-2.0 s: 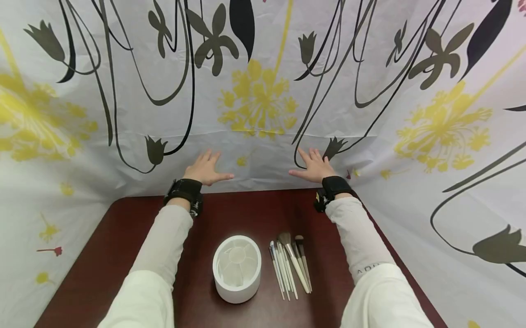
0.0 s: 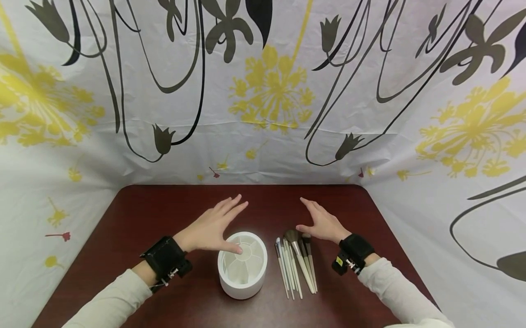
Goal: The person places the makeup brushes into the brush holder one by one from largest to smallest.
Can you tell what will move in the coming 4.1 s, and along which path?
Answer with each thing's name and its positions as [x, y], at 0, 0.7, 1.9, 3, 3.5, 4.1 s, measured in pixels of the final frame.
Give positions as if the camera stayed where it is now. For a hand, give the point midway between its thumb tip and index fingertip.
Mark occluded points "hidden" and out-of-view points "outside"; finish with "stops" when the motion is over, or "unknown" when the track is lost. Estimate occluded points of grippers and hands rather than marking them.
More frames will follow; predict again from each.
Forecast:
white round brush holder: [242, 264] [242, 264] [244, 265] [245, 252] [248, 246] [249, 245]
large fluffy dark-bristled makeup brush: [302, 261] [302, 261] [302, 261] [300, 260] [298, 244] [293, 218]
left hand: [247, 227] [247, 248] [249, 266] [250, 252] [254, 245] [254, 243]
right hand: [302, 214] [300, 233] [298, 252] [300, 255] [301, 238] [297, 216]

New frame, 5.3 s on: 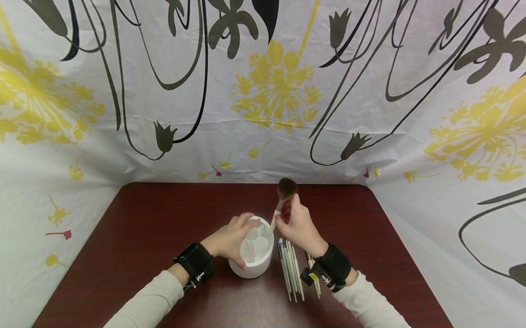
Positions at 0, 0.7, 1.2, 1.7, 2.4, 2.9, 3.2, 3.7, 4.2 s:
large fluffy dark-bristled makeup brush: [279, 209] [271, 213] [268, 219] [266, 222] [261, 226] [253, 216] stops
left hand: [257, 245] [257, 245] [257, 245] [257, 245] [257, 244] [255, 244] [251, 243] [247, 240] [247, 240]
right hand: [283, 209] [276, 214] [273, 221] [271, 225] [272, 226] [289, 225] [300, 229] [315, 239] [318, 248]

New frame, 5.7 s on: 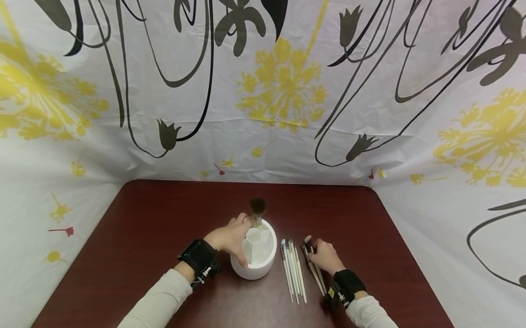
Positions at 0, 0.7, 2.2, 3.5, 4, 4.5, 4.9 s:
medium round tan-tipped makeup brush: [317, 265] [316, 263] [312, 249] [301, 241] [297, 238] [294, 235] [292, 233]
right hand: [315, 254] [315, 251] [313, 237] [304, 229] [302, 227] stops

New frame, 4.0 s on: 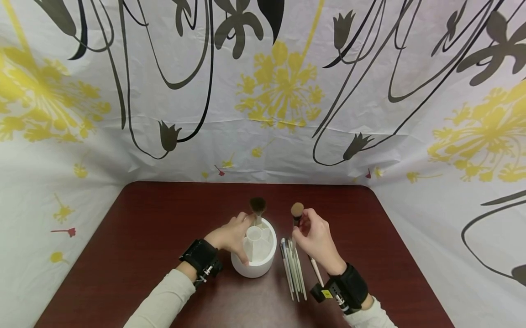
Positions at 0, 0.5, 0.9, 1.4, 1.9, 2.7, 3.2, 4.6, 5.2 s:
medium round tan-tipped makeup brush: [295, 233] [292, 230] [291, 228] [287, 226] [284, 224] [277, 227] [274, 229] [271, 233] [263, 225]
right hand: [300, 223] [300, 222] [300, 221] [296, 220] [294, 220] [285, 223] [281, 226] [275, 232] [284, 230]

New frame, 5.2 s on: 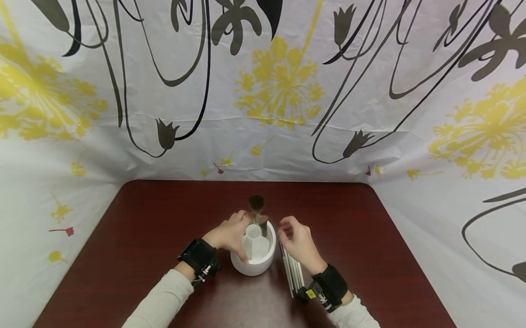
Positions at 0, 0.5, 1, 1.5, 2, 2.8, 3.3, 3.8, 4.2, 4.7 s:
small flat dark-tipped makeup brush: [317, 266] [317, 266] [317, 266] [317, 266] [317, 266] [316, 261] [316, 263] [315, 262] [314, 260] [312, 253]
right hand: [283, 229] [310, 228] [314, 238] [307, 247] [307, 252] [314, 256] [316, 257] [315, 255] [314, 250] [312, 242]

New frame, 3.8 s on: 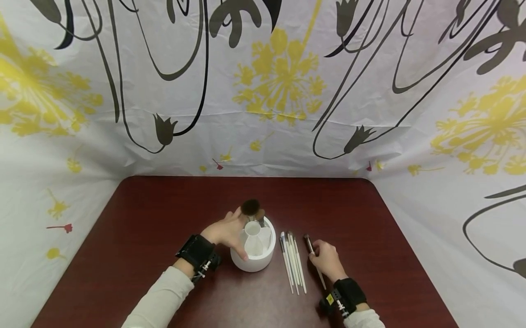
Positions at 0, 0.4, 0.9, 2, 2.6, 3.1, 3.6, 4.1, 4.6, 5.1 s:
small flat dark-tipped makeup brush: [316, 261] [316, 259] [314, 254] [305, 248] [299, 242] [294, 240] [288, 233] [284, 230] [276, 235] [272, 234]
right hand: [316, 252] [314, 247] [313, 239] [304, 230] [300, 229] [296, 227] [293, 225] [290, 225] [288, 226] [284, 227]

